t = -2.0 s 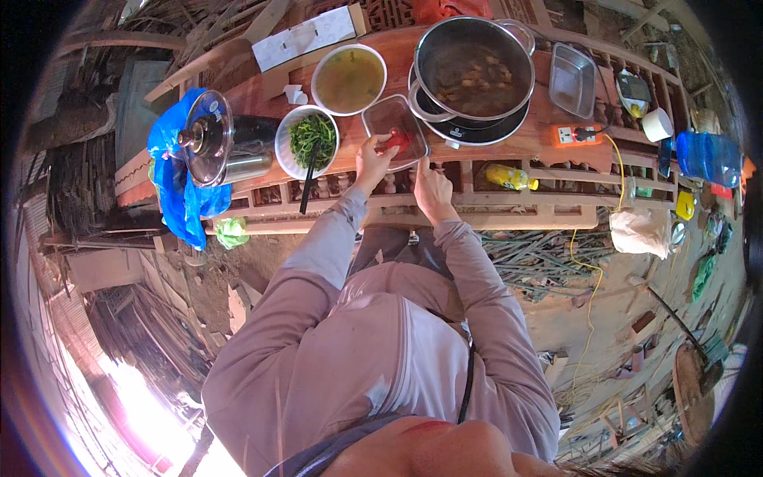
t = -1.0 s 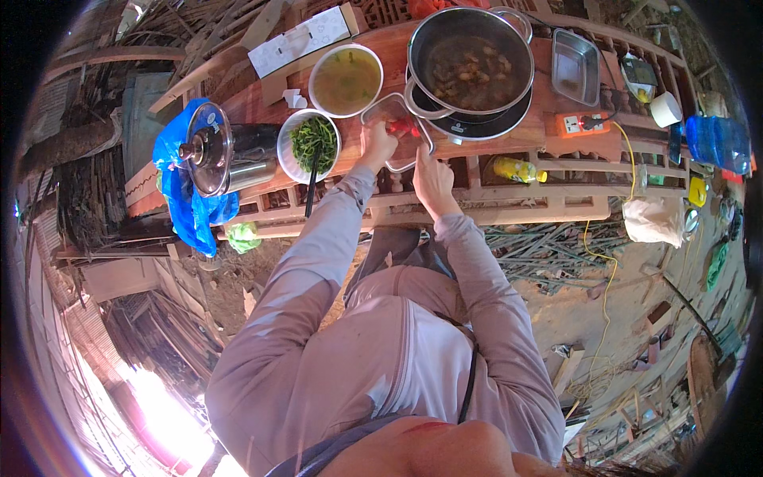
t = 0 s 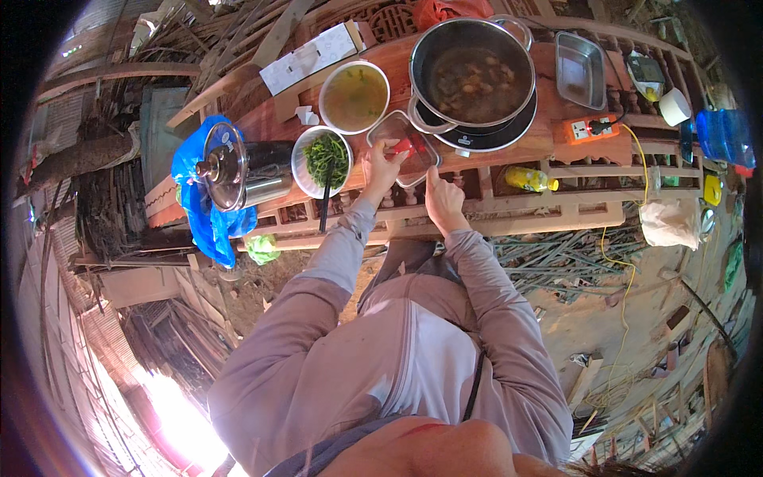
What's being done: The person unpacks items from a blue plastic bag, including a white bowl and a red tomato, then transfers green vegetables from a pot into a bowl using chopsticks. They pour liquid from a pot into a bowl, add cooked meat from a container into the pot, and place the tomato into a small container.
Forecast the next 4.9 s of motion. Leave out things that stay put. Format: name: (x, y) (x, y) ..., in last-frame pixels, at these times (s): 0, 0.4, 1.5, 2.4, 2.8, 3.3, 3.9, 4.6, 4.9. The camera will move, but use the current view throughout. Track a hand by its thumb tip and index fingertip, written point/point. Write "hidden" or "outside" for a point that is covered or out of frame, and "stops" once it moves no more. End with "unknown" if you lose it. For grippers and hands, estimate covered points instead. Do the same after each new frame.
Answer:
red tomato: (405, 147) (410, 145) (413, 146) (416, 145) (416, 145) (420, 146) (422, 144) stops
left hand: (405, 152)/(395, 142) (398, 155)/(394, 143) (405, 150)/(397, 143) (402, 156)/(395, 145) (406, 153)/(397, 146) (412, 156)/(402, 149) (413, 151)/(401, 148) (409, 154)/(406, 150) (413, 148)/(409, 149)
right hand: (433, 183)/(436, 174) (439, 191)/(442, 183) (430, 177)/(434, 170) (437, 193)/(440, 179) (431, 191)/(434, 184) (439, 197)/(444, 188) (432, 184)/(435, 176) (441, 191)/(444, 180) (441, 197)/(444, 190)

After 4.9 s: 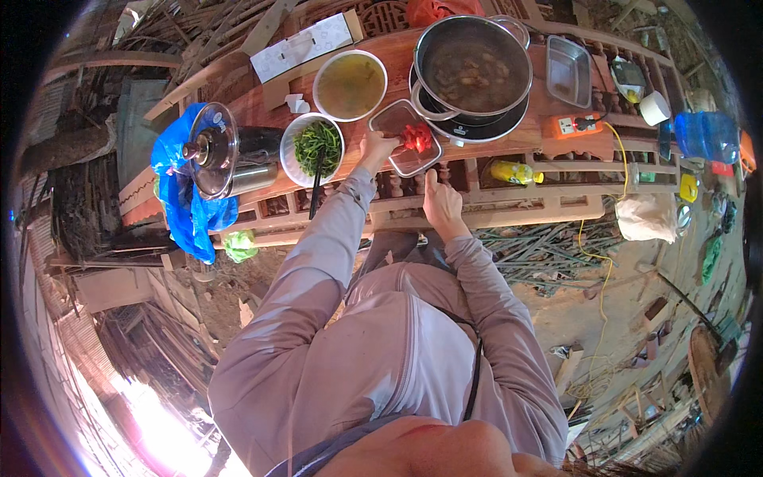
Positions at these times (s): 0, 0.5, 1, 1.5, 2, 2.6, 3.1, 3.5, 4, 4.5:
kitchen knife with black handle: (423, 167) (419, 160) (426, 159) (446, 175) (481, 193) (499, 206) (488, 151) (488, 101) (451, 196) (405, 142)
clear rectangular container: (405, 137) (405, 137) (405, 137) (395, 146) (390, 163) (449, 37) (406, 53) (370, 63) (391, 176) (398, 137)
red tomato: (414, 138) (412, 138) (413, 135) (414, 139) (411, 151) (481, 79) stops
left hand: (400, 140)/(397, 141) (395, 139)/(393, 136) (401, 139)/(396, 126) (382, 148)/(374, 145) (391, 176)/(393, 172) (422, 66)/(415, 56) (397, 81)/(388, 76) (382, 93)/(376, 93) (384, 190)/(387, 187) (380, 158)/(372, 148)
right hand: (430, 187)/(433, 181) (422, 180)/(425, 175) (431, 183)/(440, 177) (454, 197)/(463, 190) (486, 218)/(496, 207) (496, 230)/(506, 223) (487, 184)/(499, 181) (488, 136)/(497, 135) (466, 220)/(473, 199) (408, 171)/(418, 141)

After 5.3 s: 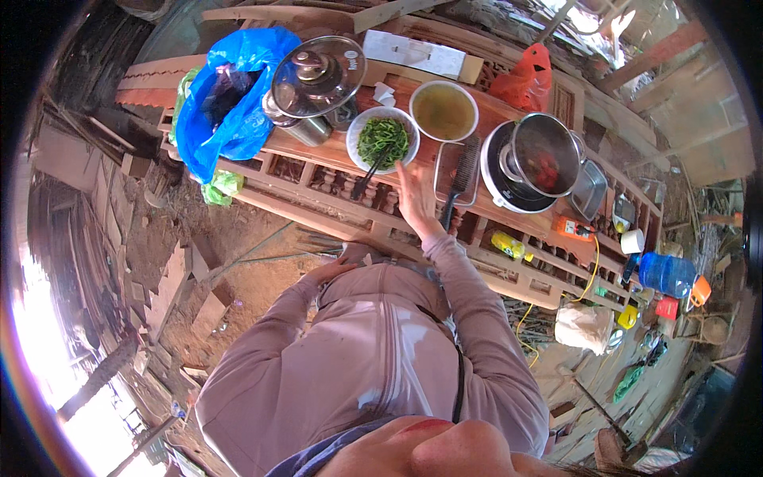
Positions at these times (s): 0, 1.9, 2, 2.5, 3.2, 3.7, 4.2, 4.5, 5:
pair of black chopsticks: (368, 176) hidden hidden (552, 169) (545, 164) (542, 164) (546, 153) (567, 165) (554, 172)
left hand: (350, 262)/(344, 255) (350, 242)/(344, 234) (349, 250)/(342, 241) (336, 280)/(331, 271) (336, 273)/(338, 275) (337, 274)/(336, 274) (337, 278)/(336, 274) (340, 279)/(337, 273) (341, 282)/(338, 274)
right hand: (404, 187)/(401, 162) (358, 137)/(356, 123) (383, 128)/(381, 113) (566, 173)/(570, 175) (547, 156)/(544, 158) (544, 159)/(541, 160) (541, 143)/(540, 145) (570, 158)/(571, 161) (562, 165)/(560, 169)

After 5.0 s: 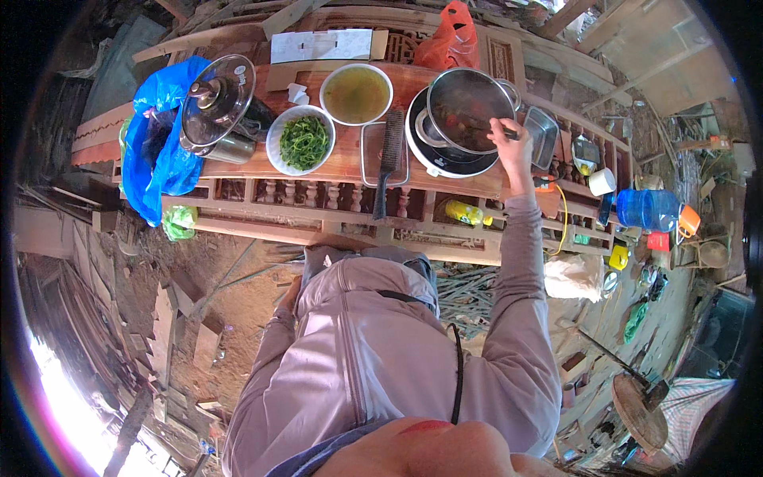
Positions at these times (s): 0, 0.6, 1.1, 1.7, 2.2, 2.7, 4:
pair of black chopsticks: (490, 129) (498, 123) (446, 157) (303, 185) stops
left hand: (308, 287)/(304, 278) (313, 296)/(309, 284) (282, 275)/(273, 258) (189, 232)/(182, 222) (163, 148)/(163, 144) (170, 126)/(166, 118) (234, 233)/(232, 217)
right hand: (496, 118)/(496, 123) (501, 119)/(504, 123) (457, 152)/(460, 148) (314, 179)/(317, 167) (412, 230)/(424, 204) (434, 282)/(453, 267) (435, 255)/(441, 250)

